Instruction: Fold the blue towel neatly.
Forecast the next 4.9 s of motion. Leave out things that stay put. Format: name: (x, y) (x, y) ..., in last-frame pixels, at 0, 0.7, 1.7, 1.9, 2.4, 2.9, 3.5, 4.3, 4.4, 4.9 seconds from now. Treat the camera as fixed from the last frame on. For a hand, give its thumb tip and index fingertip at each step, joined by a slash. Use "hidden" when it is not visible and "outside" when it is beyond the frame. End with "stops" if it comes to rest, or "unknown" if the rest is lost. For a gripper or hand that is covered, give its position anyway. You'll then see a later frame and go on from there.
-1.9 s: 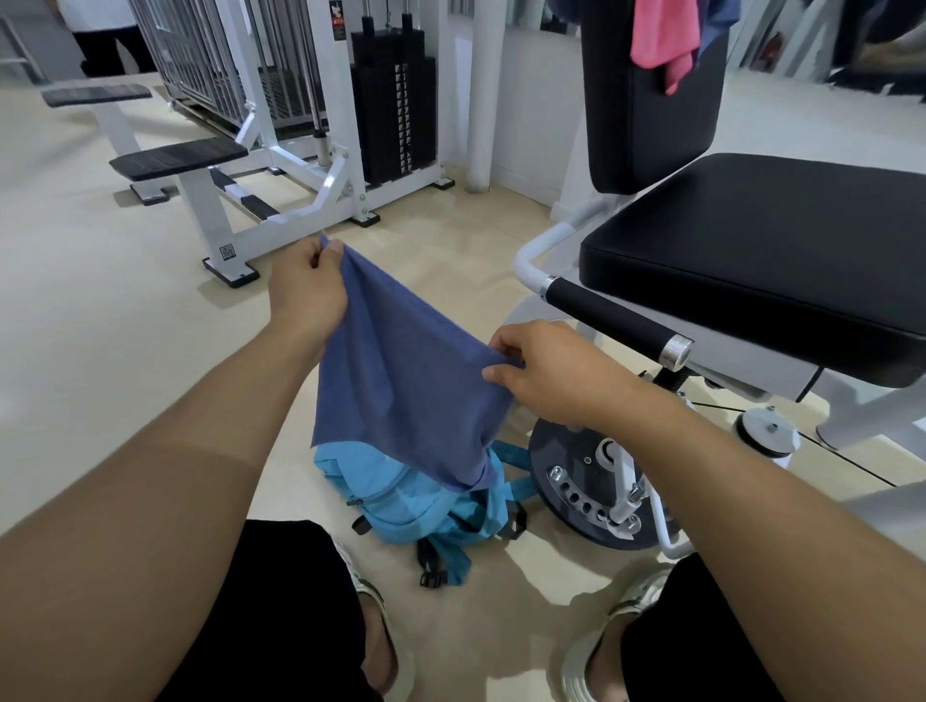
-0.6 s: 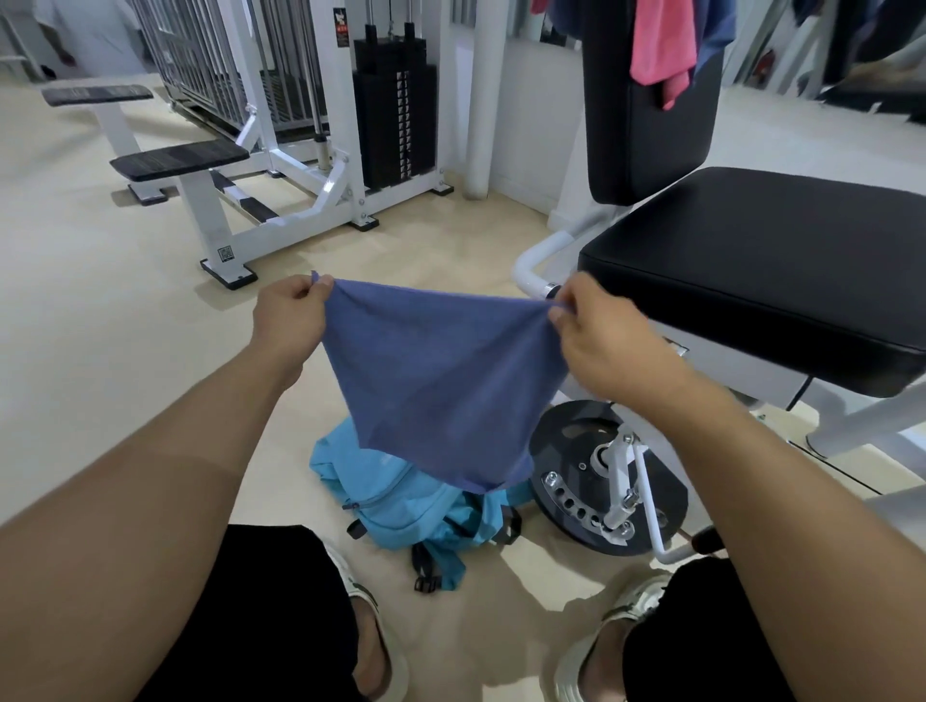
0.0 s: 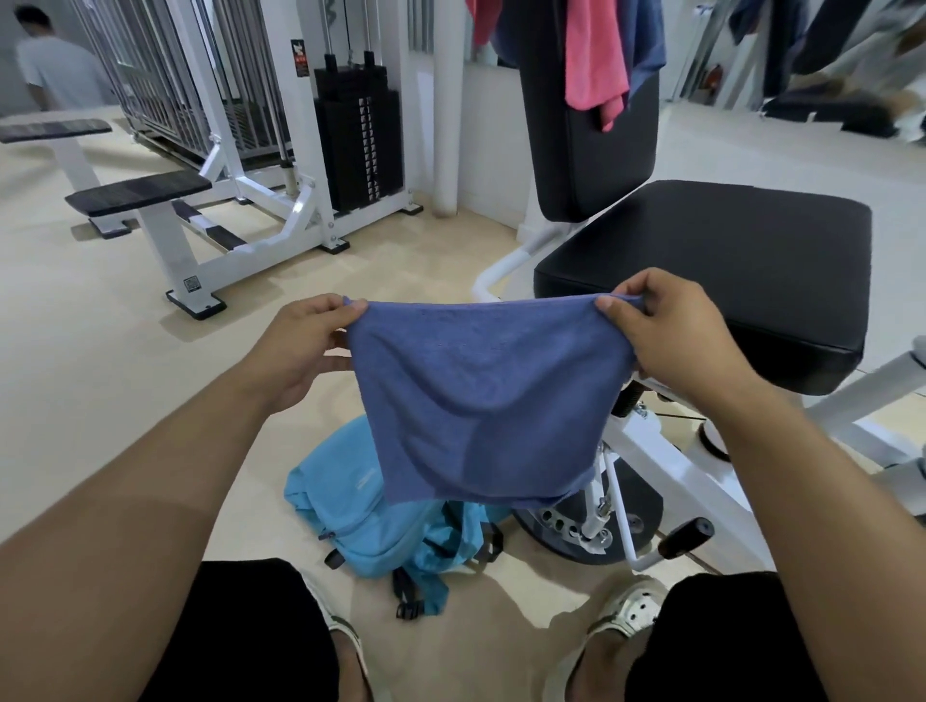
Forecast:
blue towel: (489, 397) (535, 433) (498, 444) (488, 444) (500, 422) (426, 390) (511, 475) (442, 460) (440, 460) (415, 400)
left hand: (369, 303)/(372, 317) (537, 326)/(526, 327) (505, 349)/(508, 325) (503, 377)/(512, 328) (466, 375)/(467, 308) (425, 296)/(429, 324) (513, 409)/(480, 386) (456, 399)/(452, 391) (451, 388)/(445, 380) (364, 308)/(352, 310)
right hand: (604, 295)/(615, 309) (545, 321)/(548, 331) (509, 315)/(506, 325) (500, 332)/(507, 323) (517, 332)/(499, 325) (529, 338)/(518, 331) (484, 385)/(503, 362) (455, 435)/(474, 412) (458, 435)/(476, 414) (493, 444)/(500, 428)

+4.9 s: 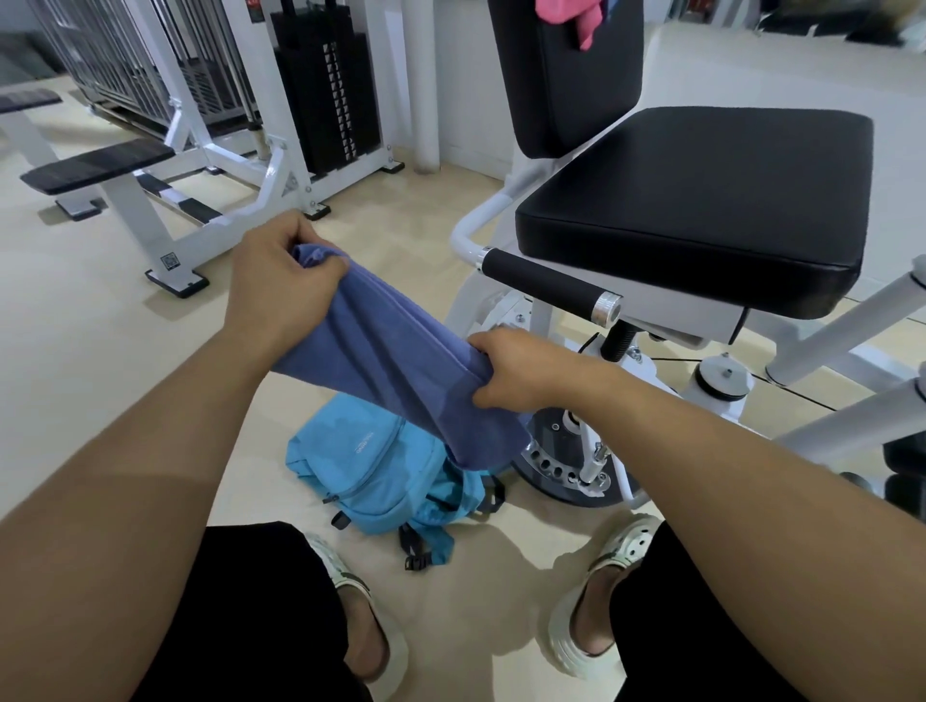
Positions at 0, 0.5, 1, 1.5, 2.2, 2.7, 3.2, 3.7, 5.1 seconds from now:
blue towel: (398, 355) (414, 405) (407, 395) (405, 388) (399, 378) (424, 393) (423, 384) (406, 382) (410, 376)
left hand: (335, 261)/(322, 265) (469, 336)/(448, 332) (418, 353)/(427, 347) (404, 340)/(411, 335) (398, 342)/(407, 345) (444, 299)/(449, 321) (430, 303)/(439, 309) (418, 303)/(413, 319) (407, 280)/(377, 317)
right hand: (482, 394)/(488, 377) (440, 365)/(462, 311) (472, 367)/(457, 349) (507, 318)/(526, 321) (482, 308)/(465, 302) (446, 309)/(466, 293) (451, 315)/(444, 298) (461, 321)/(472, 316) (475, 278)/(478, 281)

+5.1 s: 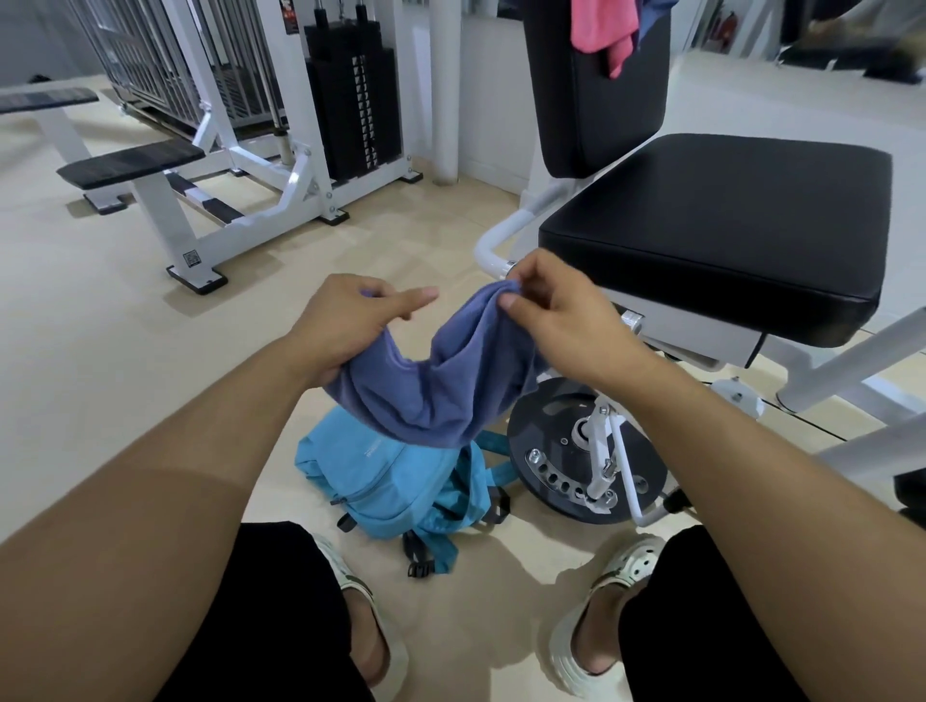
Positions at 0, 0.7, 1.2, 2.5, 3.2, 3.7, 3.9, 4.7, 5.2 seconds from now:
blue towel: (434, 384) (510, 419) (453, 417) (400, 428) (382, 413) (399, 404) (395, 388) (414, 403) (440, 441)
left hand: (436, 291)/(404, 324) (467, 342)/(451, 308) (466, 363)/(455, 355) (370, 373)/(369, 353) (375, 360)/(371, 346) (353, 359)/(347, 347) (355, 321)/(347, 334) (400, 331)/(396, 332) (432, 344)/(410, 335)
right hand: (502, 293)/(506, 295) (485, 327)/(488, 329) (471, 355)/(469, 327) (481, 364)/(477, 371) (454, 350)/(429, 355) (441, 358)/(452, 357) (442, 345)/(465, 351) (508, 385)/(499, 375) (412, 357)/(430, 359)

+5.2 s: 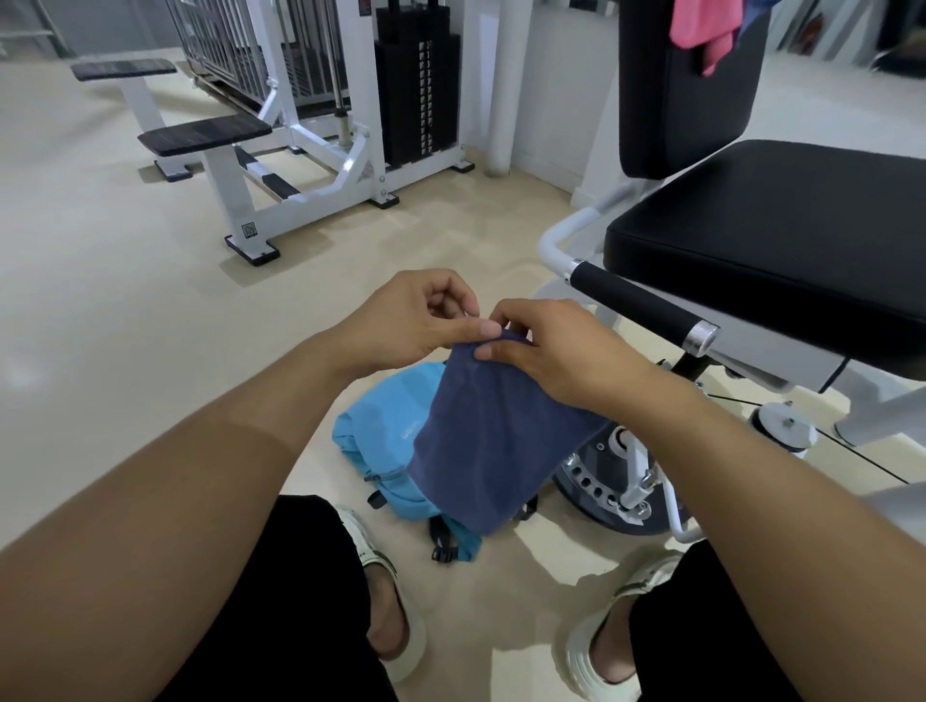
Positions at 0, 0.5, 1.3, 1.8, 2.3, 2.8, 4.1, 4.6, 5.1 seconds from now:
blue towel: (496, 431) (532, 397) (614, 382) (644, 374) (625, 349) (471, 317) (474, 392) (478, 391) (491, 379)
left hand: (500, 334)/(475, 323) (528, 379)/(511, 353) (573, 403)/(567, 389) (564, 418)/(568, 396) (495, 380)/(468, 357) (361, 279)/(366, 266) (493, 298)/(486, 314) (493, 290)/(483, 312) (503, 358)/(495, 324)
right hand: (477, 345)/(492, 348) (549, 335)/(564, 326) (653, 271)/(647, 267) (752, 265)/(748, 264) (781, 250)/(781, 247) (603, 245)/(604, 242) (491, 297)/(499, 308) (472, 311)/(485, 313) (495, 354)/(495, 319)

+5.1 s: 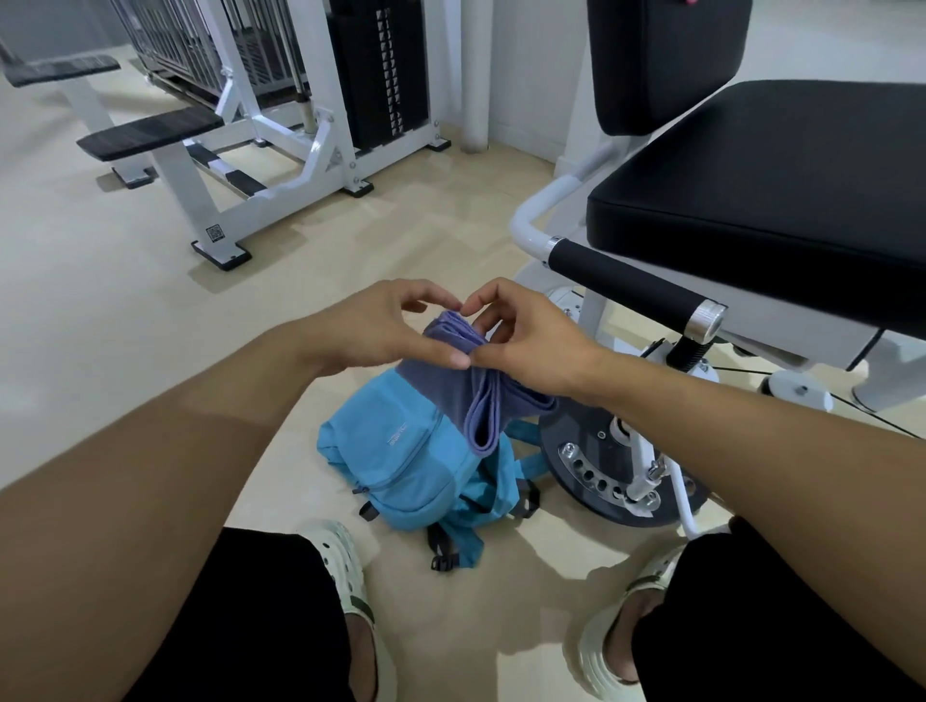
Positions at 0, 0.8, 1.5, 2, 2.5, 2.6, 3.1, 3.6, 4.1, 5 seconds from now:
blue towel: (466, 385) (451, 366) (443, 374) (443, 378) (429, 366) (429, 367) (434, 389) (437, 334) (452, 379) (427, 367)
left hand: (474, 362)/(466, 321) (435, 297)/(457, 312) (439, 305)/(456, 311) (458, 336)/(453, 322) (416, 286)/(401, 313) (430, 285)/(416, 310) (448, 283)/(437, 295) (385, 268)/(427, 310) (432, 335)/(442, 354) (432, 289)/(434, 336)
right hand: (469, 356)/(465, 316) (467, 320)/(469, 292) (453, 317)/(458, 305) (449, 327)/(465, 298) (481, 392)/(504, 359) (471, 400)/(492, 359) (437, 338)/(470, 340) (458, 275)/(459, 295) (469, 366)/(482, 325) (436, 338)/(440, 334)

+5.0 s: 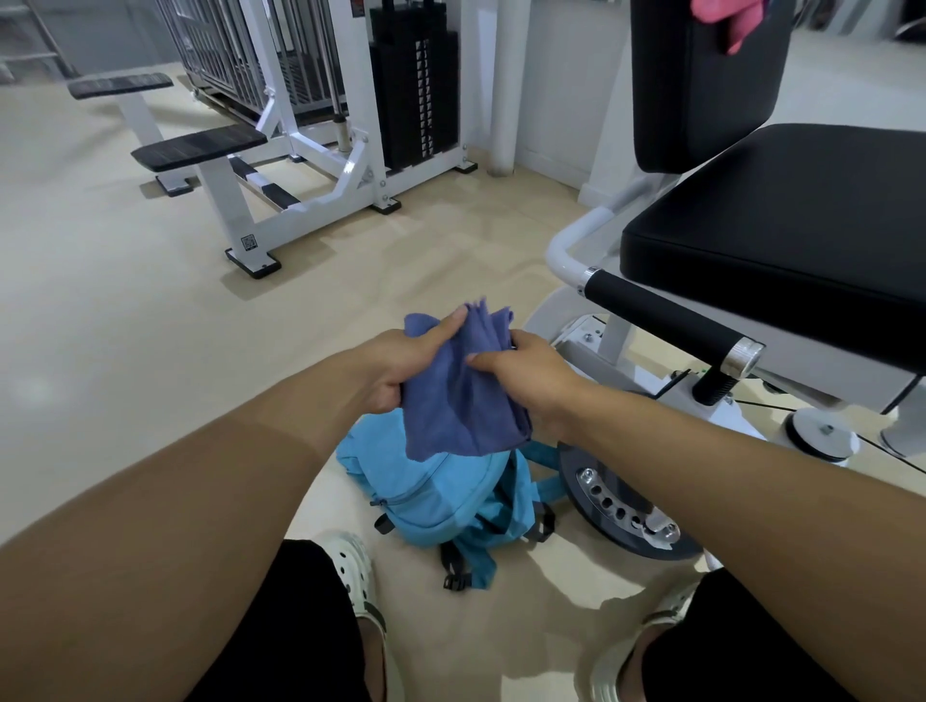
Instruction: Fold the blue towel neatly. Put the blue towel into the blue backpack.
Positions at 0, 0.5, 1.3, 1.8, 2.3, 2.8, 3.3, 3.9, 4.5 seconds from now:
blue towel: (460, 385) (457, 377) (460, 378) (470, 382) (446, 383) (468, 359) (482, 403) (505, 427) (514, 470)
turquoise blue backpack: (437, 485) (437, 485) (437, 485) (437, 485) (437, 485) (437, 485) (437, 485) (431, 442) (439, 441)
left hand: (470, 311)/(467, 355) (444, 335)/(442, 344) (463, 336)/(469, 351) (454, 306)/(484, 334) (452, 324)/(467, 345) (455, 351)/(455, 335) (483, 346)/(473, 372) (465, 473)/(450, 448) (446, 460)/(444, 458)
right hand: (470, 358)/(474, 354) (472, 356)/(477, 354) (495, 320)/(487, 335) (474, 369)/(482, 357) (442, 441)/(444, 366) (520, 380)/(466, 326) (466, 382)/(456, 351) (508, 427)/(513, 396) (522, 468)/(534, 448)

